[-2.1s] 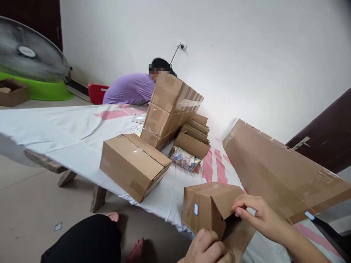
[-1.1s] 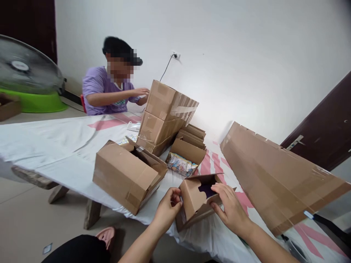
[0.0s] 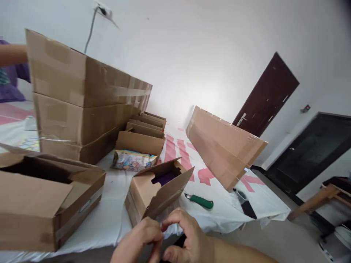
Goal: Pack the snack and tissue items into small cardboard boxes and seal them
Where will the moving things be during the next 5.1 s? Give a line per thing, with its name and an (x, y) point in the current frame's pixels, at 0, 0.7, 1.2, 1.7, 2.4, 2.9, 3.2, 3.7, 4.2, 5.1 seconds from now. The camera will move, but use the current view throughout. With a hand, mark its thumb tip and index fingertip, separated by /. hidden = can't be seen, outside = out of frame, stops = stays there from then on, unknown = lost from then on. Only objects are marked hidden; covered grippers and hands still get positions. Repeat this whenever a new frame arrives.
small cardboard box: (156, 194) (161, 189) (163, 187) (157, 194) (157, 194) (156, 194) (154, 201) (160, 192) (163, 196) (169, 194)
green utility knife: (200, 201) (200, 201) (200, 201) (200, 201) (200, 201) (196, 167) (198, 173) (201, 183) (210, 202) (210, 202)
small blue-edged label sticker: hidden (245, 171) (241, 179) (244, 174) stops
right hand: outside/(162, 233) (244, 173)/(243, 177) (236, 178)/(239, 178) (193, 188)/(196, 168) (189, 184)/(188, 183) (196, 170)/(193, 166) (151, 186)/(138, 185) (203, 184)/(197, 183) (204, 170)/(201, 169) (179, 192)/(172, 182)

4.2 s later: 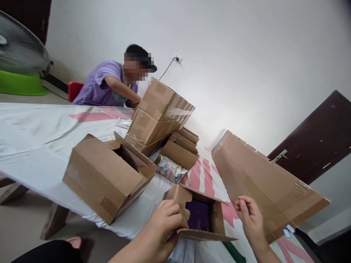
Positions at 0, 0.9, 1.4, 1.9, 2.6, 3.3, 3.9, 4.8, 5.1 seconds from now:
small cardboard box: (197, 216) (200, 216) (201, 218) (209, 234) (192, 203) (189, 198) (168, 179) (177, 162) (184, 155)
purple tissue pack: (197, 216) (197, 216) hidden hidden (242, 188) (213, 166) (203, 197) (188, 199) (190, 201)
left hand: (178, 228)/(187, 236) (175, 226)/(183, 217) (178, 224)/(189, 225) (173, 220)/(183, 221) (166, 194)/(170, 195) (219, 170)/(211, 154) (166, 199)/(162, 195) (177, 174)/(173, 171) (198, 203)/(200, 188)
right hand: (238, 205)/(234, 202) (210, 218)/(203, 204) (188, 221)/(181, 223) (192, 223)/(192, 220) (248, 199)/(254, 182) (226, 170)/(224, 163) (216, 201)/(208, 197) (199, 203)/(201, 200) (199, 201)/(199, 195)

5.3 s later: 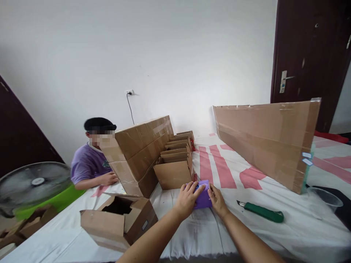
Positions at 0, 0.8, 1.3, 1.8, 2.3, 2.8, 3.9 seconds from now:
small cardboard box: (120, 221) (120, 221) (120, 221) (120, 221) (120, 221) (125, 223) (179, 213)
purple tissue pack: (202, 195) (170, 188) (165, 185) stops
left hand: (196, 202)/(204, 185) (187, 190)/(195, 188) (178, 185)/(186, 182) (180, 192)/(186, 181) (151, 223)/(160, 207) (101, 200)/(103, 191) (161, 195)/(163, 186)
right hand: (208, 189)/(206, 185) (207, 192)/(206, 191) (207, 196)/(206, 194) (207, 195)/(206, 194) (206, 197)/(205, 197) (204, 195)/(205, 200) (206, 188)/(205, 192)

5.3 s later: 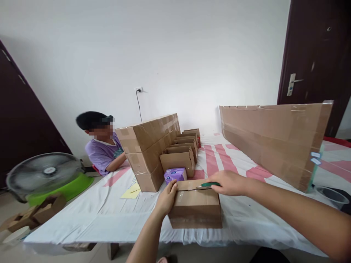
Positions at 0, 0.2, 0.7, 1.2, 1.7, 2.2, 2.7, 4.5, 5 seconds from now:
green utility knife: (208, 185) (238, 181) (249, 202) (251, 202) (252, 201) stops
small blue-edged label sticker: hidden hidden hidden hidden hidden hidden hidden (239, 214) (232, 238)
left hand: (175, 183)/(177, 180) (176, 184)/(177, 180) (178, 185)/(177, 180) (176, 184)/(177, 180) (176, 184)/(176, 180) (173, 183)/(173, 178) (170, 190)/(172, 188) (164, 199)/(159, 194) (230, 244)/(228, 248)
right hand: (214, 186)/(205, 186) (242, 183)/(235, 182) (235, 191)/(229, 185) (190, 188)/(186, 191) (199, 171)/(196, 172) unknown

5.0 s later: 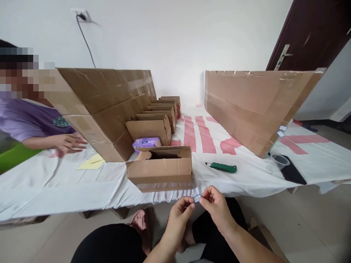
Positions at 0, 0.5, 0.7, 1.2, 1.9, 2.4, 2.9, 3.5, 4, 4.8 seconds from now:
small blue-edged label sticker: (197, 198) (193, 200) (192, 202) (190, 202) (189, 206) (186, 204) (185, 203) (183, 208) (182, 211) (183, 208)
left hand: (195, 203)/(193, 205) (193, 204)/(192, 206) (188, 207)/(190, 208) (183, 208)/(190, 208) (186, 214)/(189, 211) (186, 210)/(189, 208) (182, 211)/(187, 209) (185, 206)/(185, 202) (185, 207)/(181, 209) (187, 214)/(185, 216)
right hand: (199, 198)/(204, 198) (194, 202)/(199, 201) (197, 200)/(198, 199) (194, 207)/(194, 205) (193, 205)/(198, 203) (190, 204)/(195, 203) (190, 203)/(194, 202) (189, 210)/(190, 204) (188, 209)/(188, 211) (192, 212)/(186, 215)

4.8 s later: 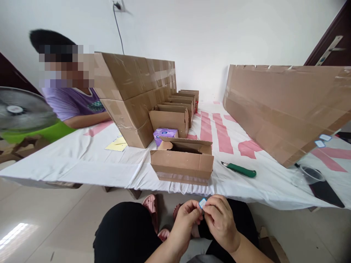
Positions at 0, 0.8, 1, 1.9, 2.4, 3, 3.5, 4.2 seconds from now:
small cardboard box: (183, 162) (183, 162) (183, 162) (183, 162) (183, 162) (183, 162) (198, 164) (197, 168)
small blue-edged label sticker: (202, 203) (203, 206) (204, 206) (252, 174) (309, 150) (306, 150) stops
right hand: (208, 208)/(202, 210) (208, 205)/(205, 208) (209, 205)/(206, 208) (250, 175)/(248, 174) (307, 150)/(315, 149) (258, 157)/(260, 150) (224, 167)/(228, 156) (225, 173)/(231, 163)

